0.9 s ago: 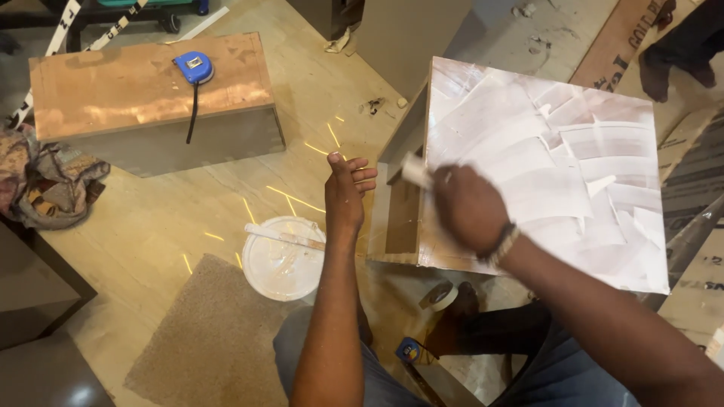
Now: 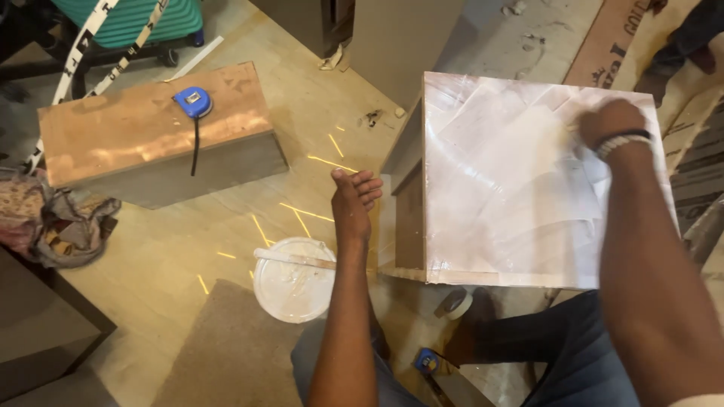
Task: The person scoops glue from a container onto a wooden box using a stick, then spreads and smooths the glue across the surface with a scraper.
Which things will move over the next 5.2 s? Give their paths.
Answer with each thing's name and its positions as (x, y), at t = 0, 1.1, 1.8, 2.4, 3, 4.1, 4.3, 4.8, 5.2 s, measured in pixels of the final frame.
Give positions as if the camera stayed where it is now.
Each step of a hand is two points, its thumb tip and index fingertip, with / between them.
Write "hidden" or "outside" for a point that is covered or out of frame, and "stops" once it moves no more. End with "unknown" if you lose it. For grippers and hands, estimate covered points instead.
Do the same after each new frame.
white glue scraper: (575, 131) (400, 121) (452, 249) (536, 312) (495, 285) (580, 227) (588, 236) (422, 260) (573, 140)
left hand: (332, 171)/(370, 174) (323, 165)/(362, 168) (322, 163)/(360, 167) (389, 166)/(408, 186) (389, 183)/(415, 211) (369, 197)/(410, 202) (359, 198)/(397, 207) (314, 222)/(353, 210) (306, 209)/(345, 203)
right hand: (575, 108)/(587, 116) (417, 135)/(419, 134) (493, 254)/(484, 242) (585, 325)/(575, 301) (561, 308)/(552, 292) (643, 281)/(639, 255) (627, 281)/(619, 263) (481, 294)/(480, 285) (577, 152)/(579, 153)

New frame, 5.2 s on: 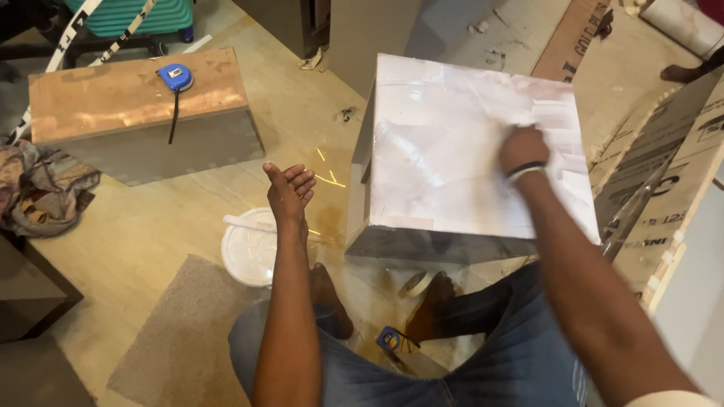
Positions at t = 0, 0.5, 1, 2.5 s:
white glue scraper: (509, 128) (502, 95) (428, 142) (244, 248)
left hand: (265, 163)/(304, 167) (261, 155)/(303, 158) (258, 164)/(296, 167) (254, 284)/(253, 280)
right hand: (505, 131)/(509, 134) (486, 108)/(492, 107) (444, 152)/(437, 152) (475, 305)/(455, 287)

